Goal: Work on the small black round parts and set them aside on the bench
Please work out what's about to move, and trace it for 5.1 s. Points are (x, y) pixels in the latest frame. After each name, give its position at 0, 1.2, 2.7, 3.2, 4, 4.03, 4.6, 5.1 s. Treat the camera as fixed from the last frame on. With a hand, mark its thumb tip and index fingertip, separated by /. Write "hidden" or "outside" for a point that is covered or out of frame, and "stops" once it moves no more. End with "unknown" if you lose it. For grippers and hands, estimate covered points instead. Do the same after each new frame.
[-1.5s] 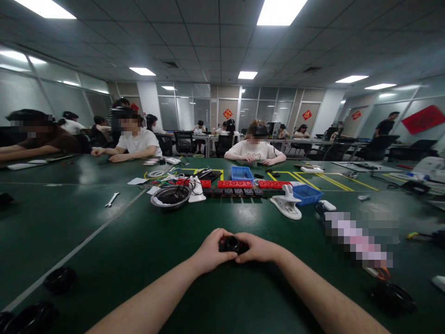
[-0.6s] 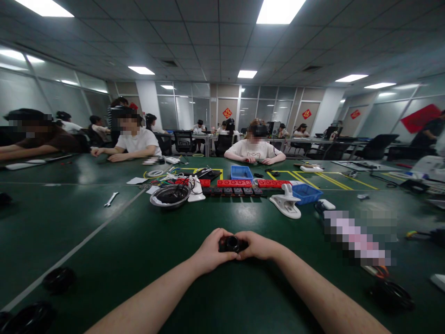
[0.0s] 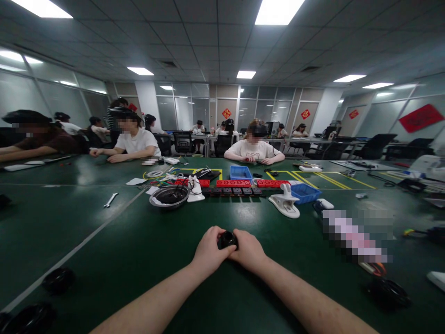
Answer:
left hand: (232, 247)/(227, 238) (236, 254)/(233, 238) (234, 251)/(235, 234) (234, 249)/(232, 234) (234, 255)/(234, 238) (234, 255)/(234, 238) (236, 256)/(234, 238) (232, 247)/(228, 234)
right hand: (228, 252)/(232, 242) (235, 260)/(235, 245) (233, 256)/(230, 244) (230, 255)/(233, 242) (237, 260)/(230, 248) (237, 259)/(230, 248) (237, 260)/(229, 247) (228, 249)/(233, 241)

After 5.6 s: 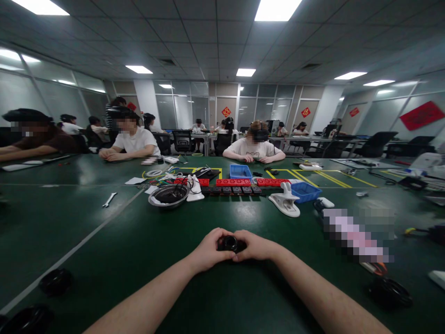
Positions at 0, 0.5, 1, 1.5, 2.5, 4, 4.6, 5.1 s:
right hand: (235, 261)/(229, 248) (237, 259)/(233, 251) (232, 260)/(232, 245) (231, 263)/(227, 243) (234, 260)/(232, 248) (236, 263)/(229, 252) (224, 258)/(232, 243) (237, 262)/(231, 251)

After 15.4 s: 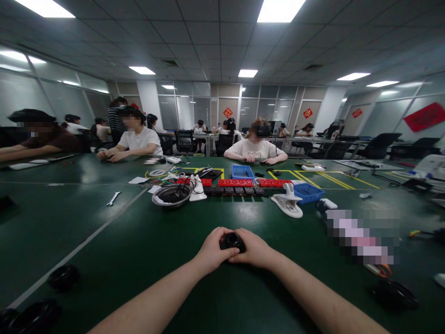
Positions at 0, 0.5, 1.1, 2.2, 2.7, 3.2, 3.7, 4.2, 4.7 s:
right hand: (231, 261)/(232, 241) (241, 261)/(237, 250) (240, 260)/(235, 247) (239, 258)/(233, 247) (239, 258)/(233, 247) (233, 255)/(236, 244) (238, 261)/(230, 243) (241, 259)/(234, 248) (240, 259)/(234, 247)

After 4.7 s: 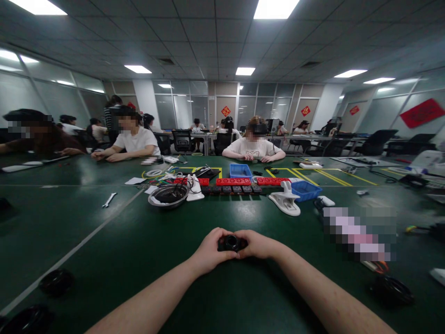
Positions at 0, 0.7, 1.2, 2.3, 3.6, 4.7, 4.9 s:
right hand: (237, 259)/(231, 247) (227, 259)/(231, 241) (237, 258)/(230, 246) (227, 253)/(234, 244) (236, 261)/(234, 246) (237, 257)/(232, 249) (237, 257)/(232, 248)

